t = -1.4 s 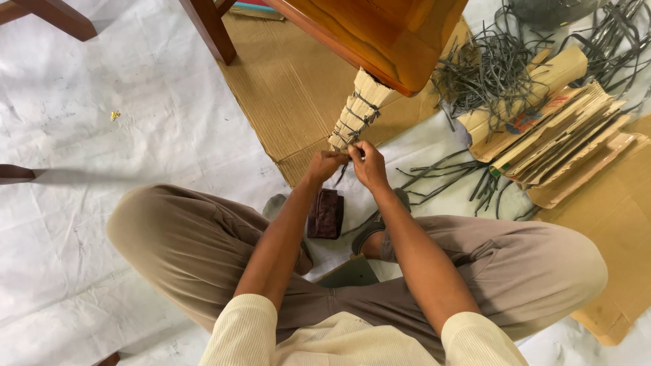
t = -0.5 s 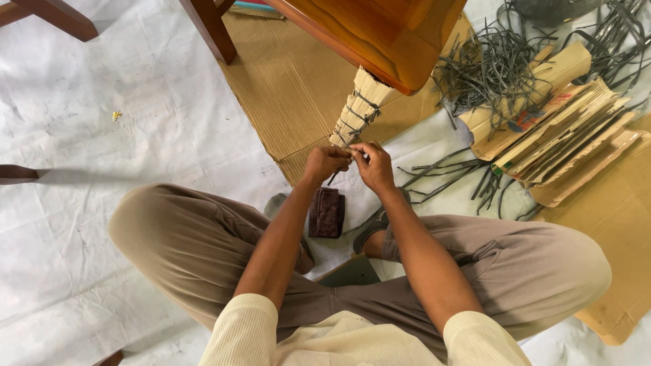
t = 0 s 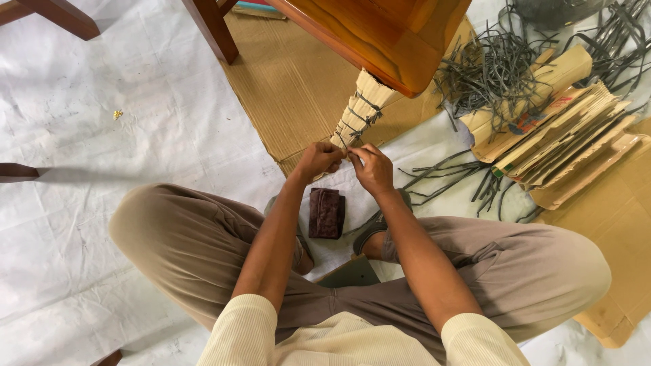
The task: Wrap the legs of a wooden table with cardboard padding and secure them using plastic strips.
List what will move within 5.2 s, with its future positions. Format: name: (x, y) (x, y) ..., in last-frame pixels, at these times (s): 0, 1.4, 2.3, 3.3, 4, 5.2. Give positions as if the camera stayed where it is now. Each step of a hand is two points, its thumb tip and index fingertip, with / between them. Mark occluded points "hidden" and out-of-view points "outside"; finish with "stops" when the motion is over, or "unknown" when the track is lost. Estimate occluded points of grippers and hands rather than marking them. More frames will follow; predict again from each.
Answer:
left hand: (344, 151)/(343, 157) (344, 156)/(340, 155) (333, 146)/(331, 144) (344, 155)/(343, 151) (343, 141)/(344, 144) (340, 142)/(344, 146)
right hand: (350, 154)/(349, 148) (351, 155)/(354, 150) (366, 139)/(373, 141) (350, 152)/(349, 143) stops

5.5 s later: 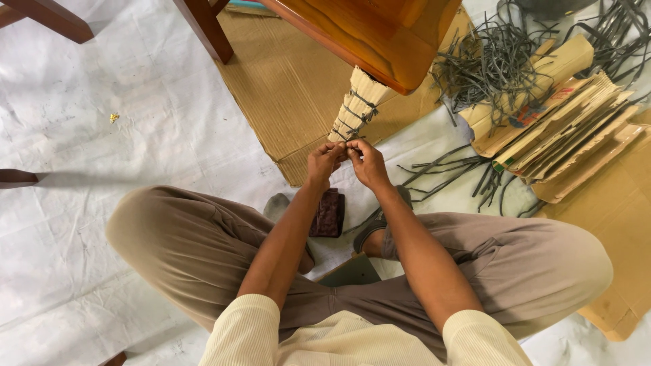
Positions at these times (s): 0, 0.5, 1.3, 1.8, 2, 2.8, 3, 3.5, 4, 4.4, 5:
dark grey plastic strip: (345, 142) (345, 142) (346, 141) (340, 139) (339, 139) (338, 136) (335, 130) (343, 125) (344, 126) (345, 129) (344, 139)
dark grey plastic strip: hidden hidden hidden hidden hidden hidden hidden hidden hidden (370, 122) (354, 140)
left hand: (341, 144)/(342, 145) (338, 140)/(340, 143) (335, 136)/(339, 141) (337, 140)/(337, 142) (336, 139)/(334, 139) (352, 132)/(345, 147) (343, 134)/(336, 142) (347, 135)/(342, 136) (346, 143)/(342, 144) stops
right hand: (348, 149)/(349, 144) (355, 148)/(359, 147) (359, 139)/(359, 142) (372, 121)/(366, 118) (373, 123)/(370, 116) (395, 137)/(394, 136) (398, 135)/(397, 133) (404, 86)/(411, 70) (386, 78)/(397, 54) (368, 121)/(366, 119) (351, 168)/(346, 174)

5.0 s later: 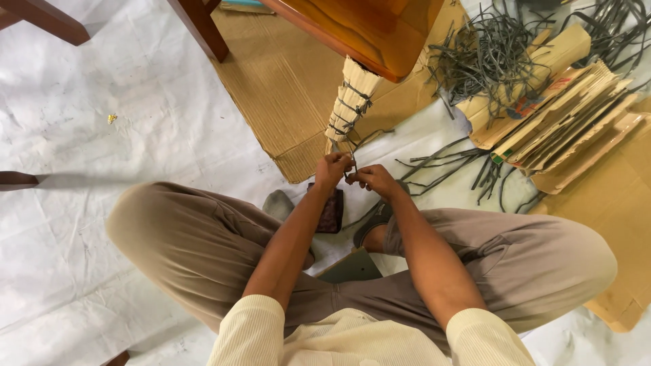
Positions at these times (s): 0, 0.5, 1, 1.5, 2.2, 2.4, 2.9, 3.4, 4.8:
dark grey plastic strip: (347, 149) (337, 126) stops
dark grey plastic strip: (357, 149) (370, 151) (398, 149) (369, 144) (362, 138) (360, 136) (355, 131) (350, 132) (366, 129)
left hand: (348, 154)/(351, 156) (360, 171)/(361, 169) (359, 143)/(328, 135) (344, 143)/(324, 113) (340, 143)/(336, 106) (340, 140)/(335, 110) (341, 139)/(319, 128) (337, 140)/(325, 132) (323, 137)/(323, 142)
right hand: (354, 178)/(349, 184) (371, 149)/(366, 147) (404, 145)/(404, 140) (371, 124)/(371, 121) (353, 133)/(351, 118) (351, 126)/(353, 116) (362, 137)/(361, 134) (353, 143)/(353, 138) (372, 136)/(377, 140)

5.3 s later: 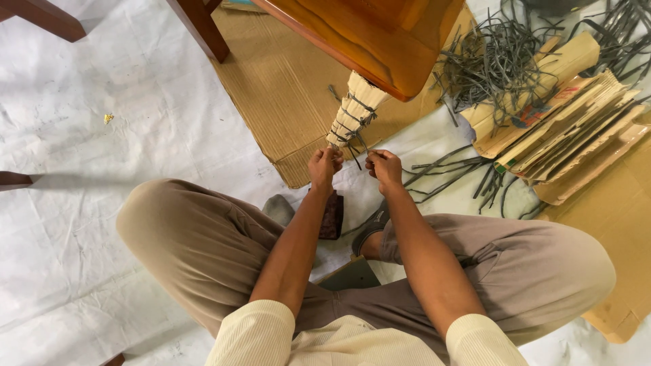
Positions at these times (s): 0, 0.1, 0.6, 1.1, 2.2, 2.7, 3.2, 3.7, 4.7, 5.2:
dark grey plastic strip: (362, 141) (363, 142) (361, 137) (408, 117) (391, 106) stops
dark grey plastic strip: hidden hidden hidden hidden (379, 121) (368, 133) (362, 125) (308, 105) (347, 145) (343, 146)
left hand: (330, 146)/(334, 150) (330, 146)/(332, 149) (349, 147)/(346, 156) (344, 148)/(341, 152) (359, 137)/(366, 140) (360, 153)/(363, 152) (320, 134)/(315, 124) (321, 121)/(327, 116) (336, 146)/(337, 151) (325, 158)/(325, 161)
right hand: (369, 153)/(368, 152) (370, 154)/(369, 150) (372, 156)/(373, 151) (422, 128)/(421, 124) (386, 135)/(380, 133) (374, 140)/(365, 141) (366, 125)/(360, 123) (358, 131)/(359, 126) (361, 148)/(361, 149) (360, 143)/(360, 143)

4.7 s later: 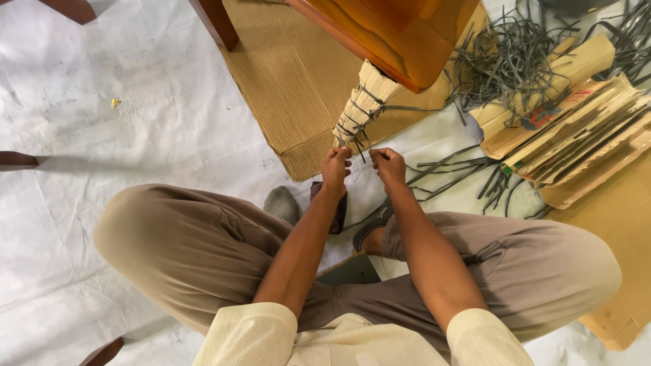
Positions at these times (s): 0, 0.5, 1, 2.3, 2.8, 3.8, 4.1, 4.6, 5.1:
dark grey plastic strip: (356, 148) (352, 149) (358, 157) (356, 151) (349, 152) (350, 152) (351, 152) (353, 152) (347, 162)
left hand: (346, 148)/(346, 154) (333, 160)/(333, 163) (346, 158)/(347, 162) (343, 156)/(340, 156) (333, 156)/(337, 157) (333, 159)/(336, 161) (333, 159)/(338, 157) (336, 156)/(337, 157) (341, 157)/(340, 159)
right hand: (370, 151)/(370, 153) (370, 147)/(370, 146) (369, 155)/(372, 152) (372, 157)/(371, 148) (370, 153)/(368, 142) (372, 150)/(372, 139) (374, 150)/(370, 144) (358, 164)/(359, 158) (348, 170)/(350, 168)

